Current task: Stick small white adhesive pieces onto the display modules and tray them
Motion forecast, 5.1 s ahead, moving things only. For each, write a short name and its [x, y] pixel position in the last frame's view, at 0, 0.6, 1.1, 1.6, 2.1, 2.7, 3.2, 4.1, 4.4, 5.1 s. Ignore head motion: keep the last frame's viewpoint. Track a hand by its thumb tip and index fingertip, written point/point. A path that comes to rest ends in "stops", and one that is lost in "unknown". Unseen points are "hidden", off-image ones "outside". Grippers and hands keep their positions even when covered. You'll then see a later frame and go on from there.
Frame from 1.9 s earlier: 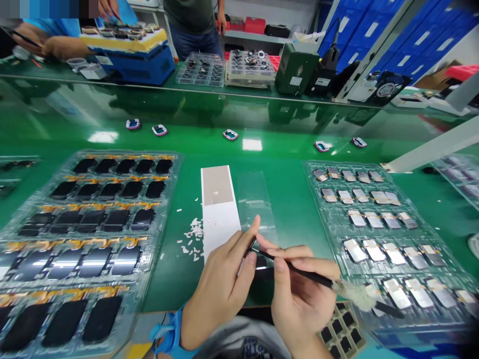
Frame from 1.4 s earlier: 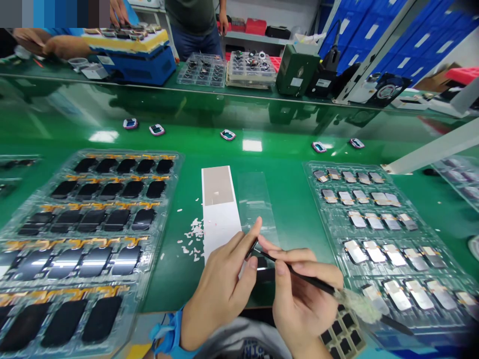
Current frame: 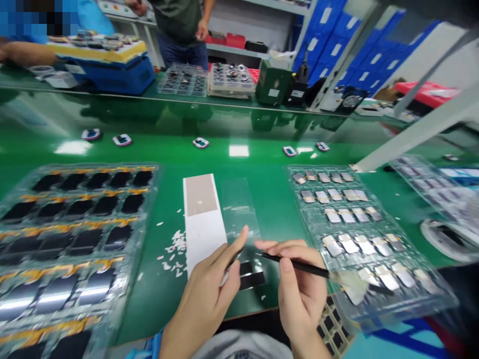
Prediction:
black tweezers with a pale wad: [311, 269] [346, 218] [344, 213] [358, 215] [308, 262] [285, 252] [292, 252] [302, 255] [310, 278] [302, 285]
silver-backed display module: [233, 261] [324, 216] [320, 220] stops
silver-backed display module: [332, 215] [332, 215] [332, 215] [346, 222] [255, 266] [236, 268] [247, 266] [243, 273] [240, 269] [237, 255]
left hand: [236, 262]/[247, 230] [247, 260]/[239, 222] [252, 258]/[239, 223] [251, 258]/[242, 225] [257, 281]/[251, 276] [238, 271]/[247, 267] [248, 290]/[255, 289] [243, 278]/[253, 272] [237, 271]/[255, 252] [241, 264]/[248, 226]
right hand: [284, 257]/[280, 258] [327, 217]/[333, 227] [332, 215]/[329, 209] [341, 219]/[341, 216] [270, 268]/[273, 272] [267, 255]/[259, 257] [270, 257]/[274, 255] [283, 257]/[292, 255] [275, 271]/[290, 276] [268, 267]/[284, 275]

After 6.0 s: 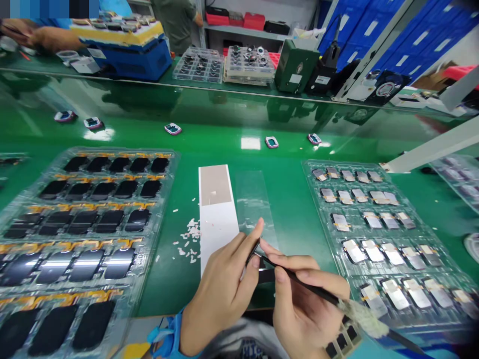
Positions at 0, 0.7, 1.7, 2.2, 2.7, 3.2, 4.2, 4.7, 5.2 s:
black tweezers with a pale wad: [326, 295] [328, 291] [326, 292] [325, 294] [329, 290] [326, 295] [397, 230] [380, 220] [433, 226]
silver-backed display module: [253, 249] [253, 250] [253, 249] [253, 250] [254, 251] [253, 252] [363, 219] [357, 221] [357, 221]
silver-backed display module: [373, 220] [373, 220] [373, 220] [373, 220] [373, 220] [373, 220] hidden hidden [403, 211]
left hand: [254, 256]/[264, 221] [255, 258]/[264, 222] [254, 256]/[264, 221] [253, 255]/[262, 220] [253, 253]/[264, 221] [252, 252]/[265, 222] [263, 250]/[245, 212] unknown
right hand: [281, 268]/[303, 280] [284, 267]/[305, 277] [283, 267]/[305, 277] [281, 267]/[301, 279] [286, 267]/[305, 278] [280, 268]/[297, 282] [366, 225]/[372, 240] [372, 221]/[368, 216] [386, 221]/[384, 223]

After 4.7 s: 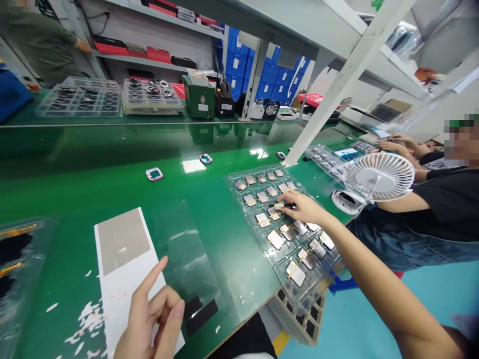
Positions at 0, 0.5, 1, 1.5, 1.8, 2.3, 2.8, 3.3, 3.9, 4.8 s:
black tweezers with a pale wad: [287, 205] [301, 202] [241, 278] [235, 273] [234, 273] [231, 277] [226, 300] [217, 303] [220, 307] [224, 297]
silver-backed display module: hidden [286, 199] [169, 326] [181, 311] [183, 310] [166, 324] [161, 307] [154, 307] [157, 304] [168, 306]
right hand: [283, 208]/[281, 205] [280, 209]/[283, 210] [223, 283]/[215, 298] [218, 283]/[225, 277] [216, 284]/[223, 279] [214, 285]/[218, 283] [204, 295]/[207, 302] [192, 298]/[197, 304] [193, 300]/[197, 306] [204, 293]/[206, 298]

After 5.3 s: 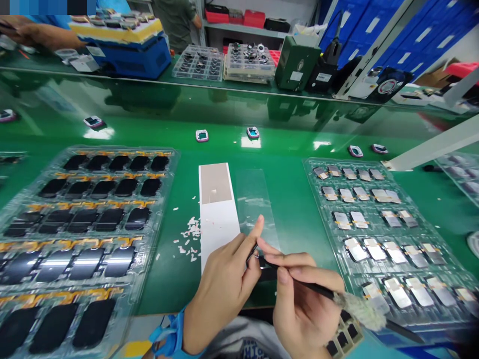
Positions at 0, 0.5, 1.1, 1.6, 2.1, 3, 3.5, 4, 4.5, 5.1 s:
black tweezers with a pale wad: [323, 291] [337, 287] [394, 246] [415, 219] [457, 222] [320, 254] [306, 251] [305, 250] [325, 254] [341, 273]
silver-backed display module: [251, 253] [254, 249] [354, 230] [377, 221] stops
silver-backed display module: [391, 218] [391, 218] [403, 216] [414, 213] [425, 211] [261, 262] [260, 260] [260, 260] [256, 264] [250, 259]
left hand: [252, 252]/[264, 216] [253, 254]/[264, 219] [264, 258]/[242, 209] unknown
right hand: [283, 266]/[295, 276] [300, 265]/[311, 270] [369, 232]/[366, 245] [399, 220]/[392, 213] [416, 219]/[409, 217] [302, 250]/[293, 256] [281, 255]/[286, 253] [280, 252]/[286, 253] [305, 254]/[313, 252] [297, 266]/[312, 268]

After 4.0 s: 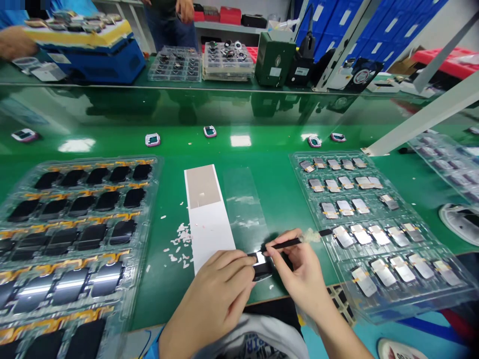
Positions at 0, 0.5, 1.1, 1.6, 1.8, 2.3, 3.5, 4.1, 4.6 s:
black tweezers with a pale wad: [294, 241] [311, 243] [322, 259] [316, 272] [312, 271] [306, 272] [304, 271] [303, 276] [309, 266]
silver-backed display module: [251, 257] [247, 262] [241, 258] [238, 254] [238, 251] stops
left hand: [250, 280]/[257, 284] [244, 268]/[252, 270] [246, 260]/[248, 270] [241, 254]/[254, 227] [244, 251]/[251, 219] [245, 253]/[250, 218] [242, 251]/[250, 219] stops
right hand: [271, 247]/[276, 247] [293, 246]/[300, 243] [283, 259]/[295, 259] [274, 263]/[290, 269] [271, 258]/[287, 266] [266, 257]/[282, 263] [266, 256]/[279, 262] [263, 259]/[278, 267] [276, 257]/[283, 258]

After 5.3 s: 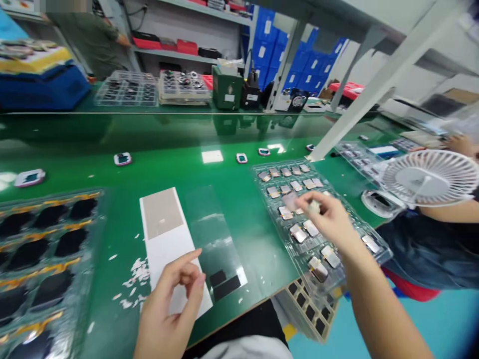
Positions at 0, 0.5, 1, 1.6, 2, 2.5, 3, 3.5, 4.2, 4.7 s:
black tweezers with a pale wad: [318, 207] [344, 192] [343, 187] [220, 259] [262, 251] [255, 252] [254, 251] [267, 261] [262, 272] [260, 269]
silver-backed display module: [291, 201] [319, 199] stops
silver-backed display module: [328, 196] [328, 196] [331, 187] [203, 286] [215, 281] [219, 275] [219, 276] [212, 283] [209, 271] [208, 270]
right hand: [295, 202]/[298, 208] [325, 195]/[336, 199] [320, 194]/[323, 194] [207, 283]/[216, 273] [248, 253]/[244, 265] [238, 265]/[239, 261] [238, 262]/[240, 259] [247, 266]/[253, 262] [231, 271]/[240, 273] [230, 269]/[239, 270]

